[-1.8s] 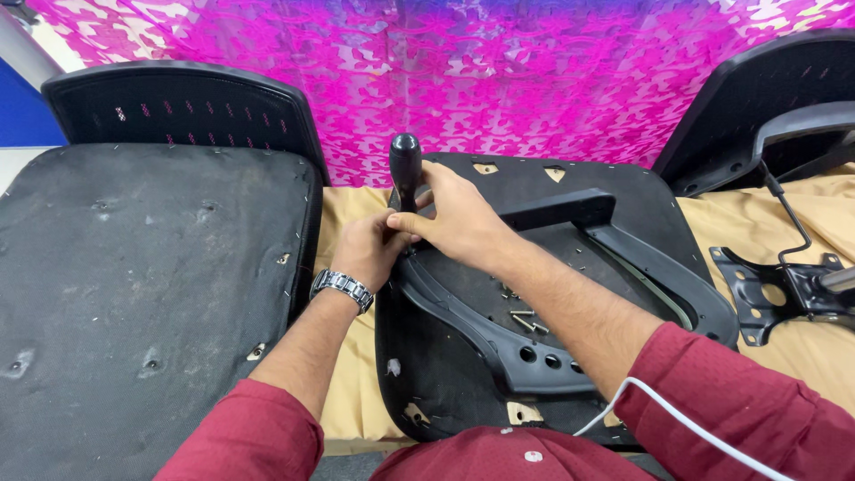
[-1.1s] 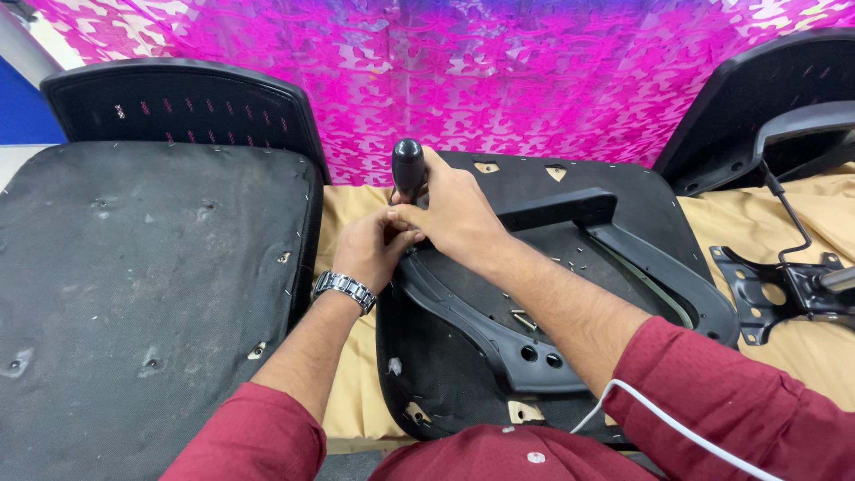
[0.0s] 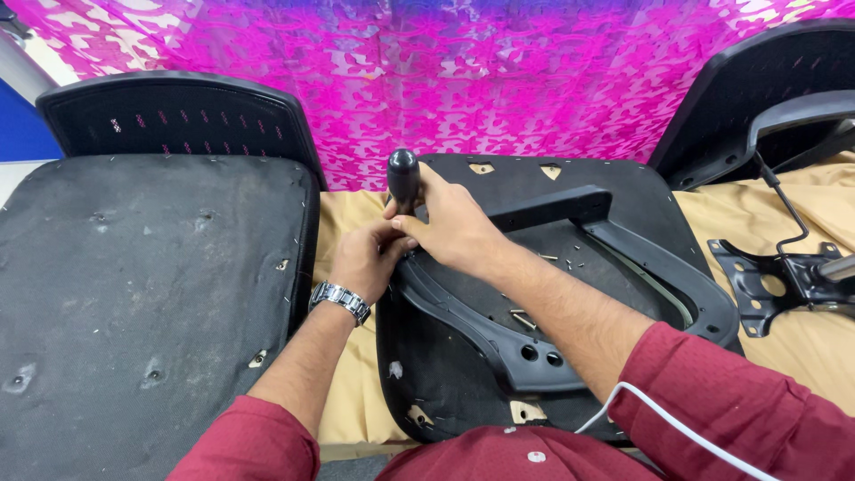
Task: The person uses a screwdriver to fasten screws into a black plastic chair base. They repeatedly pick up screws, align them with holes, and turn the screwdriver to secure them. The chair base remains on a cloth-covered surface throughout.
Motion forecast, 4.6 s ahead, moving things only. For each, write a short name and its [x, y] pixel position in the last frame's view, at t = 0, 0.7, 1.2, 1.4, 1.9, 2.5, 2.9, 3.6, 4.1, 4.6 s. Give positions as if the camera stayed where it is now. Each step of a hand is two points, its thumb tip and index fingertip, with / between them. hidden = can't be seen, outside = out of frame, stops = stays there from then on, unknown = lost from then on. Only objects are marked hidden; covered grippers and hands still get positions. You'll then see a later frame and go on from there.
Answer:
black-handled screwdriver: [403, 194] [397, 193] [402, 194] [405, 192] [388, 192] [408, 183] [403, 180] [393, 184] [387, 193] [380, 197]
right hand: [397, 218]/[398, 191] [393, 227]/[399, 196] [388, 222]/[401, 196] [397, 220]/[401, 198] [394, 221]/[396, 192] [397, 208]/[395, 182] [400, 208]/[401, 179] [389, 214]/[391, 174] [384, 224]/[377, 186] [387, 225]/[373, 189]

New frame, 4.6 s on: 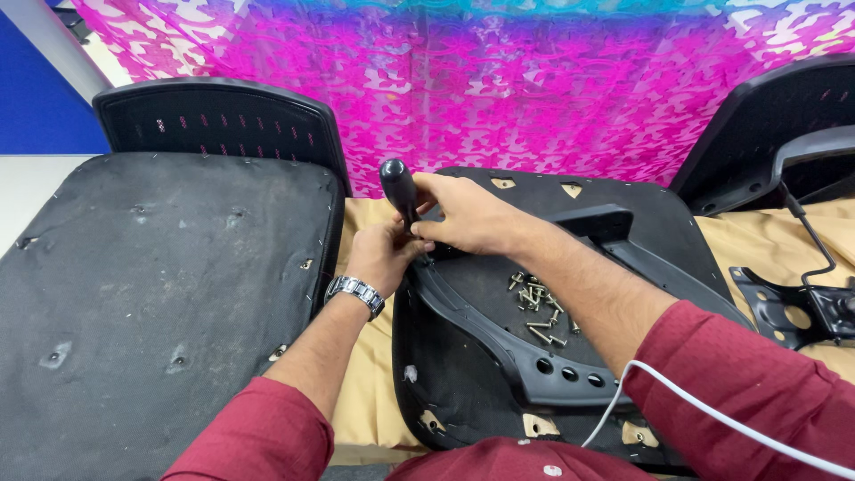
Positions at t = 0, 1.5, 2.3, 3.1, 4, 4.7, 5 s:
black-handled screwdriver: [405, 203] [413, 201] [415, 200] [426, 199] stops
right hand: [411, 230]/[400, 195] [407, 233]/[412, 206] [416, 226]/[407, 201] [409, 228]/[418, 203] [412, 223]/[433, 201] [421, 224]/[432, 203] [418, 229]/[422, 200]

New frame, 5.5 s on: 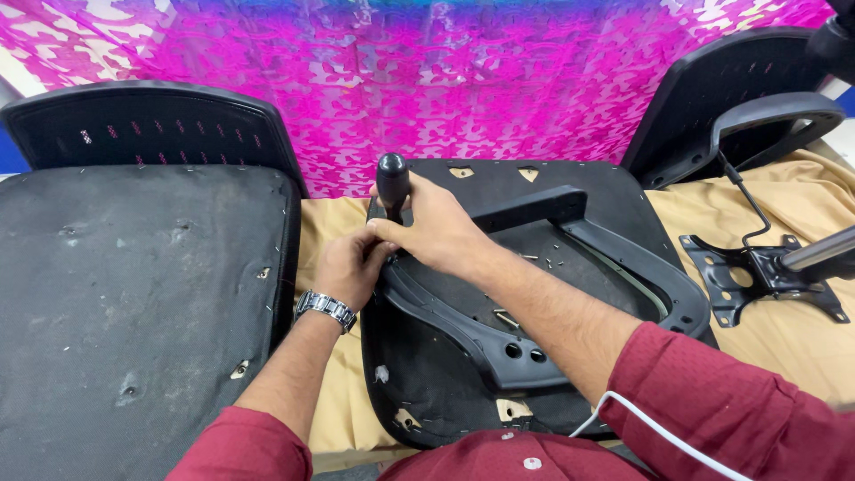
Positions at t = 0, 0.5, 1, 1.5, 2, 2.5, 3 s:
right hand: [373, 230]/[378, 197] [374, 238]/[381, 208] [377, 232]/[379, 207] [376, 231]/[379, 201] [374, 229]/[386, 198] [372, 233]/[380, 190] [398, 221]/[393, 190]

